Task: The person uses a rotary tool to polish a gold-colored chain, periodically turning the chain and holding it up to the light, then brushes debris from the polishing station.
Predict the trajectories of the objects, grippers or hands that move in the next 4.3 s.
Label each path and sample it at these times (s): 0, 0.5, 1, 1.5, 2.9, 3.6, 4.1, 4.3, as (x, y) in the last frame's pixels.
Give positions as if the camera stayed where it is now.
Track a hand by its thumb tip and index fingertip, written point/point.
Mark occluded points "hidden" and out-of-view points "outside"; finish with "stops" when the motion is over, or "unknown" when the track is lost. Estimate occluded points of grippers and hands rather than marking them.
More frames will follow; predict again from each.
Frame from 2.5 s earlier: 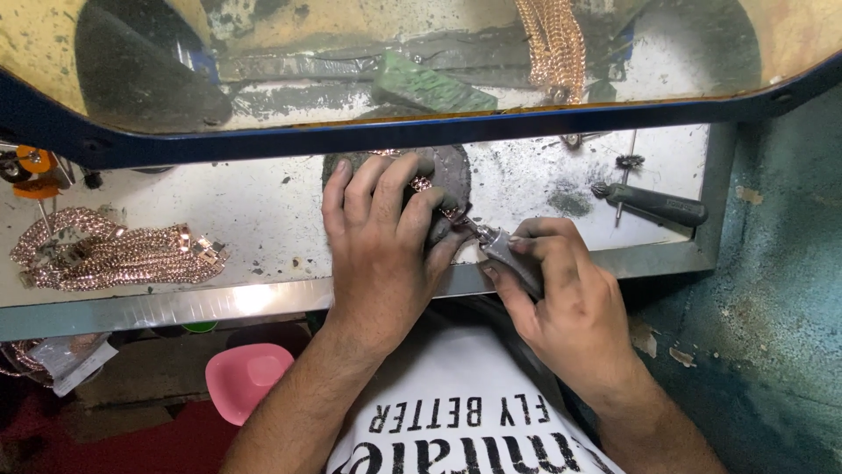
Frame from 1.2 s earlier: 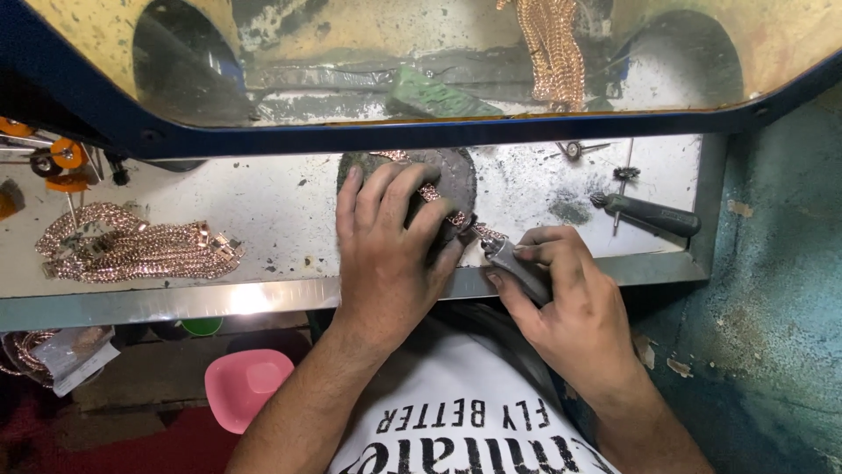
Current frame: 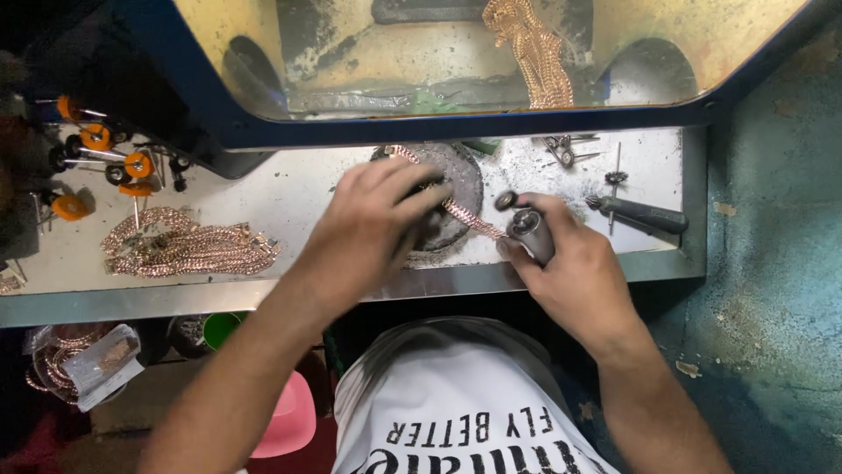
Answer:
gray rotary tool with brush wheel: (530, 232) (536, 248) (551, 251) (566, 242) (553, 249) (546, 265) (521, 263) (511, 263)
left hand: (415, 230)/(451, 189) (431, 205)/(448, 178) (434, 232)/(436, 198) (483, 236)/(467, 173) (473, 189)/(451, 153) (474, 231)/(447, 197) (475, 232)/(450, 203) (460, 242)/(450, 203)
right hand: (504, 248)/(522, 203) (498, 275)/(512, 235) (514, 263)/(528, 231) (545, 254)/(564, 230) (533, 258)/(571, 224) (515, 276)/(556, 233) (504, 273)/(532, 242) (499, 274)/(524, 246)

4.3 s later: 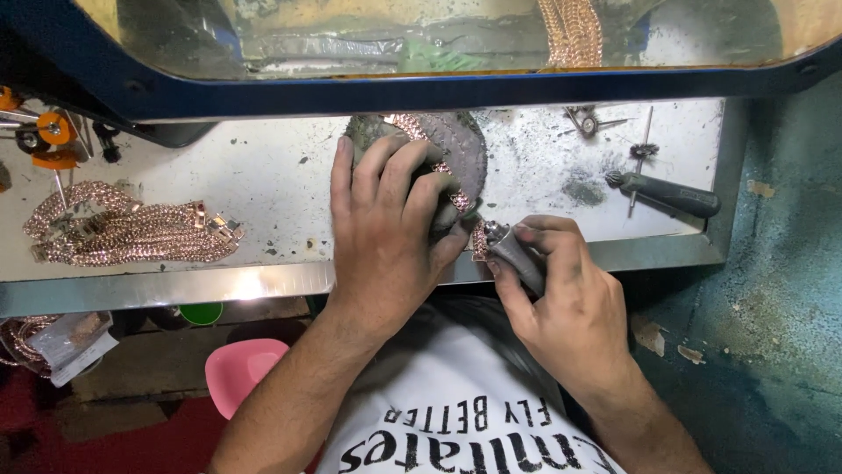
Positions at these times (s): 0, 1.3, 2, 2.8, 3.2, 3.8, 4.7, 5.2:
rose-gold chain bracelet: (445, 172) (454, 187) stops
gray rotary tool with brush wheel: (516, 254) (511, 248) (521, 256) (508, 247) (506, 243) (507, 239) (526, 248) (511, 249)
left hand: (457, 228)/(446, 185) (466, 225)/(446, 177) (461, 221)/(445, 177) (466, 224)/(445, 176) (467, 217)/(447, 175) (468, 217)/(445, 174) (477, 217)/(450, 175) (467, 217)/(447, 169)
right hand: (500, 266)/(531, 235) (490, 258)/(521, 231) (505, 268)/(537, 239) (487, 260)/(517, 229) (486, 255)/(517, 224) (490, 254)/(519, 221) (506, 260)/(537, 222) (491, 262)/(520, 228)

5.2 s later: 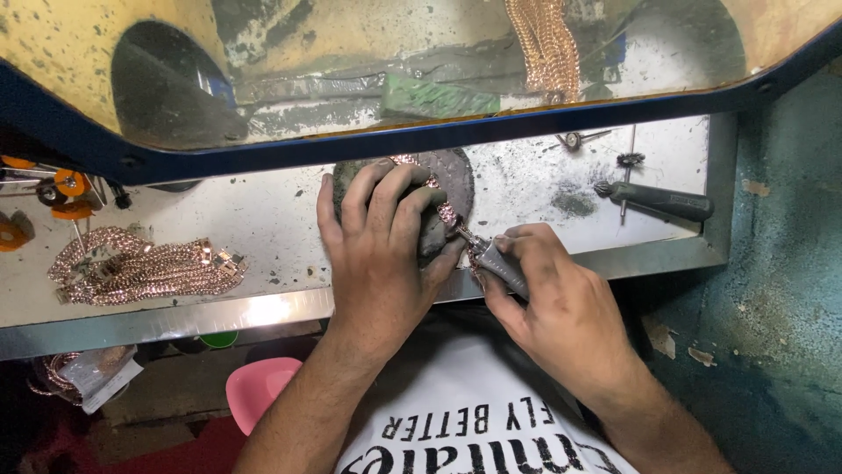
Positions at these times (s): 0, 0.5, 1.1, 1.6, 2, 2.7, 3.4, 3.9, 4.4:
gray rotary tool with brush wheel: (501, 266) (497, 254) (523, 180) (516, 248) (511, 253) (496, 250) (496, 251) (497, 261) (528, 173)
left hand: (457, 238)/(432, 195) (457, 235)/(431, 193) (464, 244)/(435, 201) (460, 238)/(438, 203) (459, 239)/(434, 200) (458, 241)/(435, 199) (459, 242)/(435, 199) (457, 242)/(432, 203) (465, 255)/(435, 202)
right hand: (483, 279)/(508, 246) (478, 268)/(504, 236) (508, 193)/(536, 162) (501, 262)/(523, 227) (493, 268)/(518, 234) (480, 266)/(502, 231) (479, 269)/(502, 235) (479, 275)/(507, 244) (509, 183)/(536, 150)

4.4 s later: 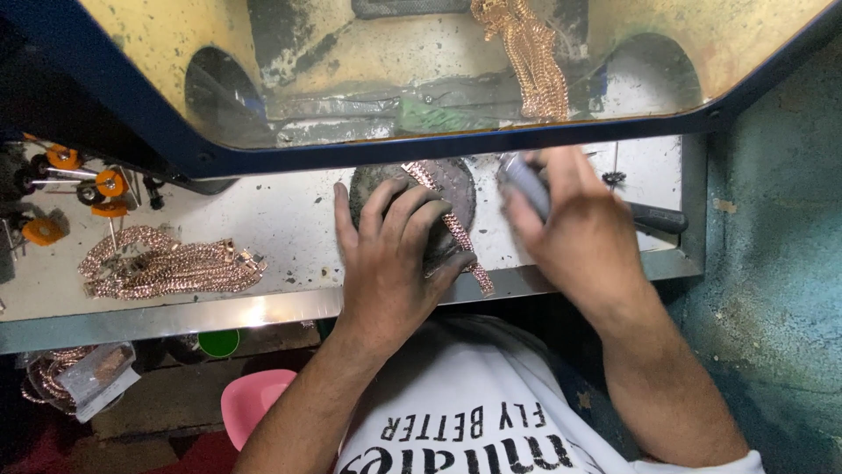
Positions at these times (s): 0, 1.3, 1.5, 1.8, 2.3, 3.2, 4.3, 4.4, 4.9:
gray rotary tool with brush wheel: (525, 184) (501, 264) (504, 264) (501, 265) (502, 258) (498, 262) (560, 241) stops
left hand: (468, 257)/(443, 207) (458, 243)/(438, 205) (456, 246)/(437, 207) (458, 245)/(438, 205) (460, 244)/(437, 206) (457, 241)/(438, 204) (428, 199)/(438, 172) (427, 204)/(433, 175) (427, 206)/(434, 182)
right hand: (509, 193)/(532, 164) (484, 276)/(501, 245) (487, 273)/(508, 247) (485, 275)/(503, 247) (483, 273)/(506, 240) (483, 271)/(502, 241) (519, 274)/(555, 219) stops

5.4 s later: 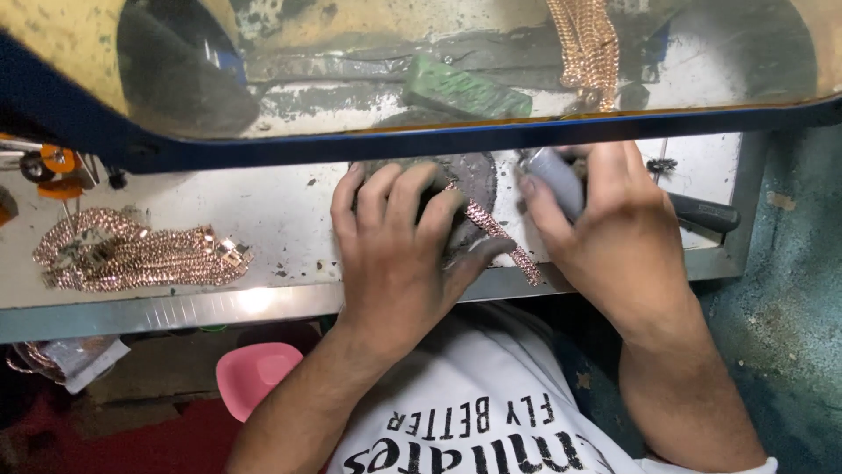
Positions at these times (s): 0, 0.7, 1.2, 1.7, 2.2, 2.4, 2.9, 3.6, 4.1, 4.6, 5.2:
rose-gold chain bracelet: (480, 217) (468, 214) (467, 213) (467, 213) (473, 221) (475, 225) (497, 223) (557, 325) (551, 337) (547, 326) (535, 298)
gray rotary tool with brush wheel: (554, 179) (531, 261) (531, 260) (529, 259) (550, 258) (574, 258) (592, 245) outside outside outside (807, 295)
left hand: (509, 238)/(456, 200) (481, 241)/(454, 197) (481, 239)/(455, 199) (480, 240)/(456, 197) (483, 237)/(457, 202) (476, 253)/(448, 205) (419, 213)/(426, 202) (378, 342)/(359, 321) (365, 384)/(343, 359) (364, 331)/(342, 322) (369, 314)/(356, 294)
right hand: (529, 184)/(575, 160) (506, 272)/(545, 251) (504, 270)/(546, 243) (502, 275)/(539, 245) (521, 267)/(556, 231) (519, 289)/(582, 224) (565, 260)/(577, 243) (741, 337)/(773, 300) (734, 334)/(763, 302) (724, 340)/(759, 313) (701, 306)/(721, 276)

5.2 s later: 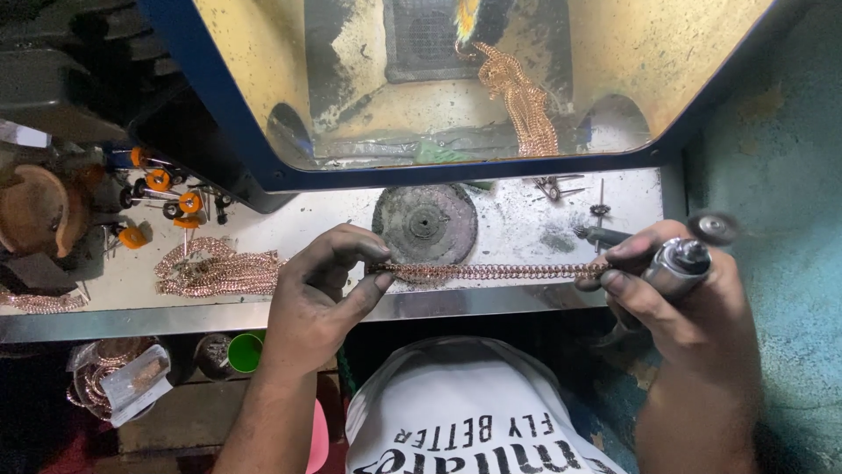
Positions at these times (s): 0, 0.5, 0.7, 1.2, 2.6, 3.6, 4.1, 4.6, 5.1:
rose-gold chain bracelet: (495, 271) (508, 275) (515, 277) (509, 284) (508, 259) (514, 260) (467, 245) (436, 249) (244, 264)
gray rotary tool with brush wheel: (676, 267) (752, 249) (813, 252) (811, 269) (739, 245) (745, 258) (583, 242) (542, 250) (536, 240)
left hand: (387, 276)/(380, 259) (365, 302)/(360, 282) (342, 296)/(332, 263) (335, 290)/(313, 274) (369, 281)/(350, 274) (377, 267)/(357, 256) (382, 252)/(390, 244) (353, 255)/(354, 247) (154, 296)/(155, 290)
right hand: (616, 284)/(624, 261) (660, 267)/(673, 240) (691, 272)/(725, 240) (668, 292)/(711, 261) (656, 257)/(668, 236) (662, 272)/(679, 248) (556, 254)/(562, 237) (514, 262)/(528, 234) (511, 253)/(520, 224)

